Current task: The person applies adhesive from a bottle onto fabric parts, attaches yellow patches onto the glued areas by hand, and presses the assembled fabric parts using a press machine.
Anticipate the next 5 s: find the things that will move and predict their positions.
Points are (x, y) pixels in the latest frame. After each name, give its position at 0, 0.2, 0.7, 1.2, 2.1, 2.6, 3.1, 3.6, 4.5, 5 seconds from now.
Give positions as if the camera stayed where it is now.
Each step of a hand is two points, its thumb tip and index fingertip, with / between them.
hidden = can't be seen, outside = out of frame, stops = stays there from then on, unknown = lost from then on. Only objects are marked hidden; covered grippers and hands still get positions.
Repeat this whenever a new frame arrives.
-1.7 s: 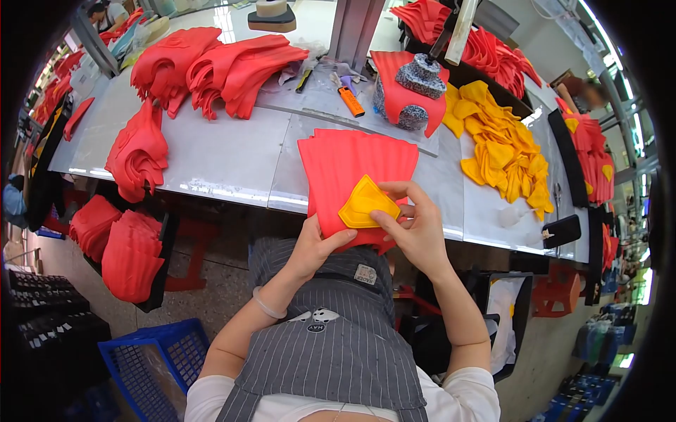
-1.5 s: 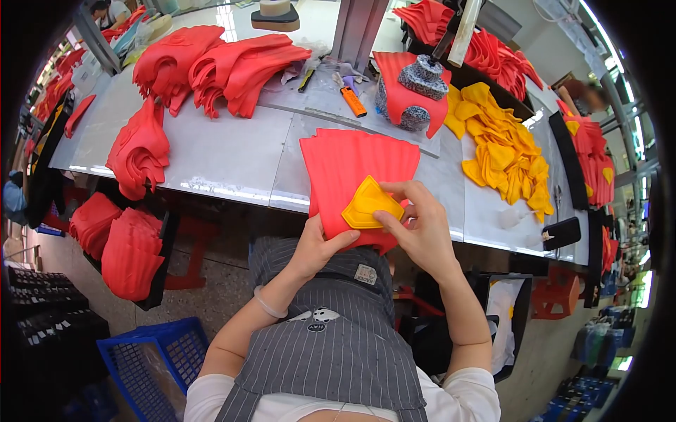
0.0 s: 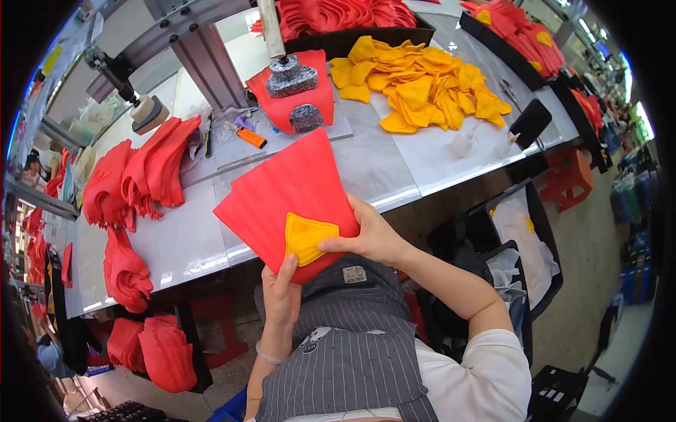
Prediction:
stack of red fabric pieces: (287, 204) (291, 210) (299, 204) stops
red fabric piece: (296, 207) (297, 213) (303, 210) stops
left hand: (290, 255)/(297, 236) (291, 263)/(290, 235) (290, 261)/(278, 229) stops
right hand: (323, 247)/(318, 195) (320, 256)/(314, 207) (316, 256)/(330, 198) (440, 160)/(443, 148) (521, 140)/(533, 144) (520, 143)/(532, 144) (520, 144)/(532, 144) (519, 144)/(532, 145) (546, 148)/(551, 150) (516, 188)/(517, 190)

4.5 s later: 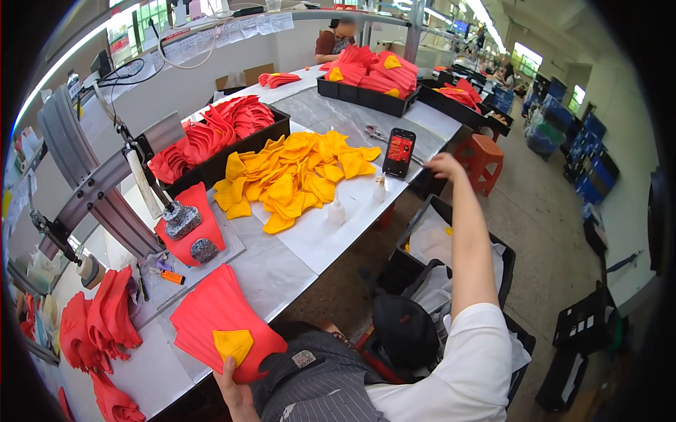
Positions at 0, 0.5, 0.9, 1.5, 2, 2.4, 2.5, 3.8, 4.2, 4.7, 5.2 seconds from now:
right hand: (423, 164)/(430, 161) (414, 215)/(416, 215) (366, 283)/(370, 275) (364, 297)/(363, 287) stops

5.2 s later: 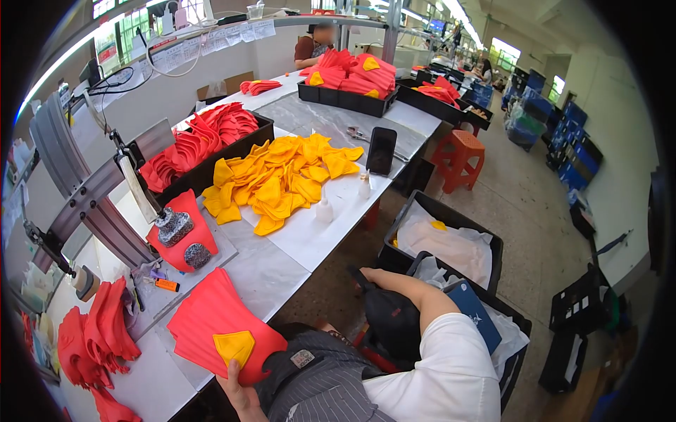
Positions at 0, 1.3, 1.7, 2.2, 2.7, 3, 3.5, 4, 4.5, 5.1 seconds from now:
red fabric piece: hidden (223, 333) (220, 331) (216, 329) (216, 324) (217, 326) (193, 254) (182, 235) (179, 237) (184, 244)
yellow fabric patch: hidden (226, 348) (220, 348) (211, 348) (216, 331) (216, 330) (186, 247) (175, 228) stops
red fabric piece with yellow patch: (185, 237) (185, 237) (185, 237) (224, 195) (170, 114) hidden hidden hidden hidden hidden
press lever with white handle: (138, 190) (94, 95) (99, 99) stops
right hand: (354, 289)/(355, 284) (71, 115)/(76, 97) (186, 210)/(193, 201) (228, 187)/(240, 175) (178, 99)/(183, 96) (161, 130)/(165, 127) (213, 247)/(214, 240) (194, 235)/(200, 210) (188, 242)/(195, 213) (111, 103)/(124, 91)

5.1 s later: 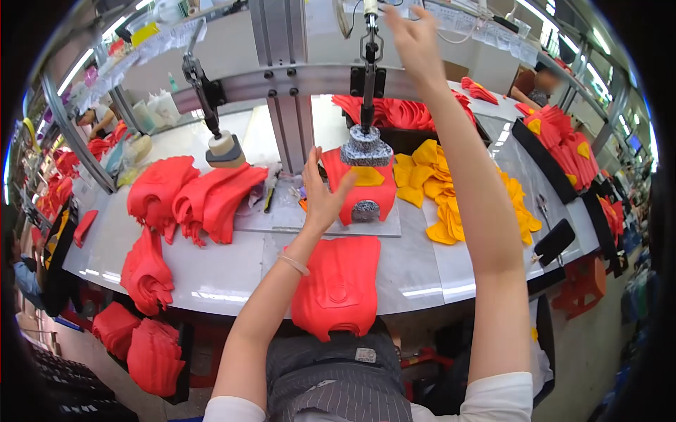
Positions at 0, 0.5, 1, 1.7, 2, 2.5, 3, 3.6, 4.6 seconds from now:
translucent white glue bottle: (489, 261) (489, 261) (489, 261) (489, 261) (489, 261) (460, 272) (382, 303) (373, 306) (341, 296)
press lever with white handle: (371, 5) (372, 120) (368, 126) stops
left hand: (354, 175)/(313, 149) (331, 153)/(333, 148) (271, 285)/(278, 273) (326, 311)/(338, 298) (328, 314)/(333, 296) (330, 326)/(328, 309) stops
right hand: (386, 14)/(400, 14) (344, 135)/(349, 126) (335, 320)/(325, 282) (352, 337)/(348, 310) (493, 269)/(511, 265) (465, 270)/(459, 262) (366, 312)/(376, 297) (356, 318)/(369, 304) (326, 308)/(341, 293)

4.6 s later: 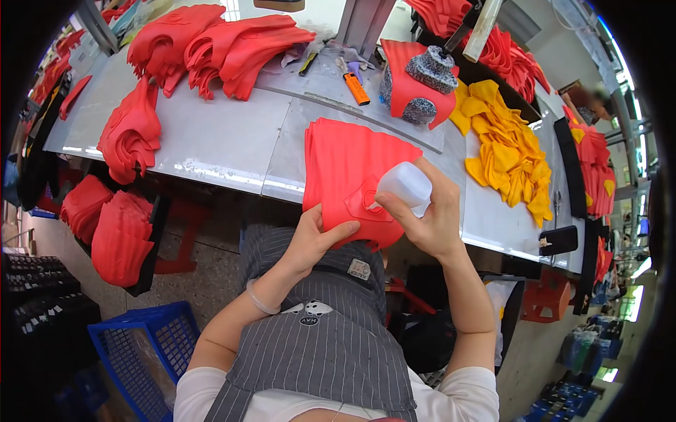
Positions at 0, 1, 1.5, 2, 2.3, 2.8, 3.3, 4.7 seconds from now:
stack of red fabric pieces: (357, 179) (370, 187) (369, 186) (364, 182) (360, 183) (354, 178) (362, 179) (375, 189)
red fabric piece: (362, 186) (376, 195) (374, 193) (369, 189) (366, 189) (358, 184) (366, 184) (386, 198)
yellow fabric patch: hidden hidden hidden (479, 119) (409, 198) (375, 204) (377, 207) (383, 231)
translucent white glue bottle: (404, 188) (507, 223) stops
left hand: (356, 224)/(355, 207) (362, 231)/(365, 201) (361, 229)/(361, 202) (359, 226)/(360, 203) (359, 225)/(360, 206) (360, 229)/(360, 208) (353, 209)/(361, 199) (371, 244)/(371, 211)
right hand: (377, 199)/(399, 185) (506, 223)/(525, 225) (471, 114)/(487, 109) (491, 120)/(486, 119) (430, 192)/(432, 175) (385, 195)/(389, 183) (415, 200)/(432, 188) (397, 245)/(409, 200)

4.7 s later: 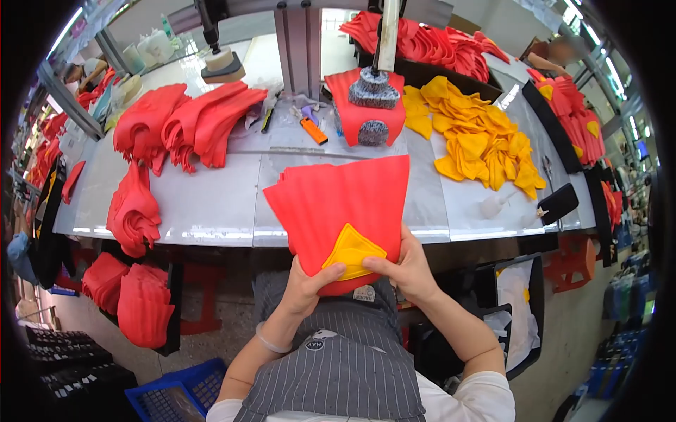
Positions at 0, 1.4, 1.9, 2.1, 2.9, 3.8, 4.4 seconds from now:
stack of red fabric pieces: (341, 218) (321, 204) (328, 197) (331, 201) (336, 214) stops
red fabric piece: (369, 113) (372, 100) (485, 87) (470, 22) hidden hidden hidden
yellow fabric patch: hidden (373, 95) (485, 81) (471, 15) hidden hidden hidden
red fabric piece: (349, 224) (322, 207) (326, 195) (329, 202) (344, 141) (368, 105) (366, 110)
yellow fabric patch: (353, 253) (315, 233) (312, 216) (317, 219) (337, 158) (374, 97) (372, 95)
left hand: (344, 267)/(340, 238) (299, 241)/(293, 209) (301, 218)/(297, 194) (316, 218)/(303, 194) (327, 152)/(321, 144) (360, 99)/(349, 93) (272, 177)/(261, 160)
right hand: (365, 262)/(371, 219) (376, 102)/(406, 91) (492, 95)/(508, 101) (477, 29)/(488, 38) (413, 118)/(413, 147) (383, 118)/(397, 105) unknown

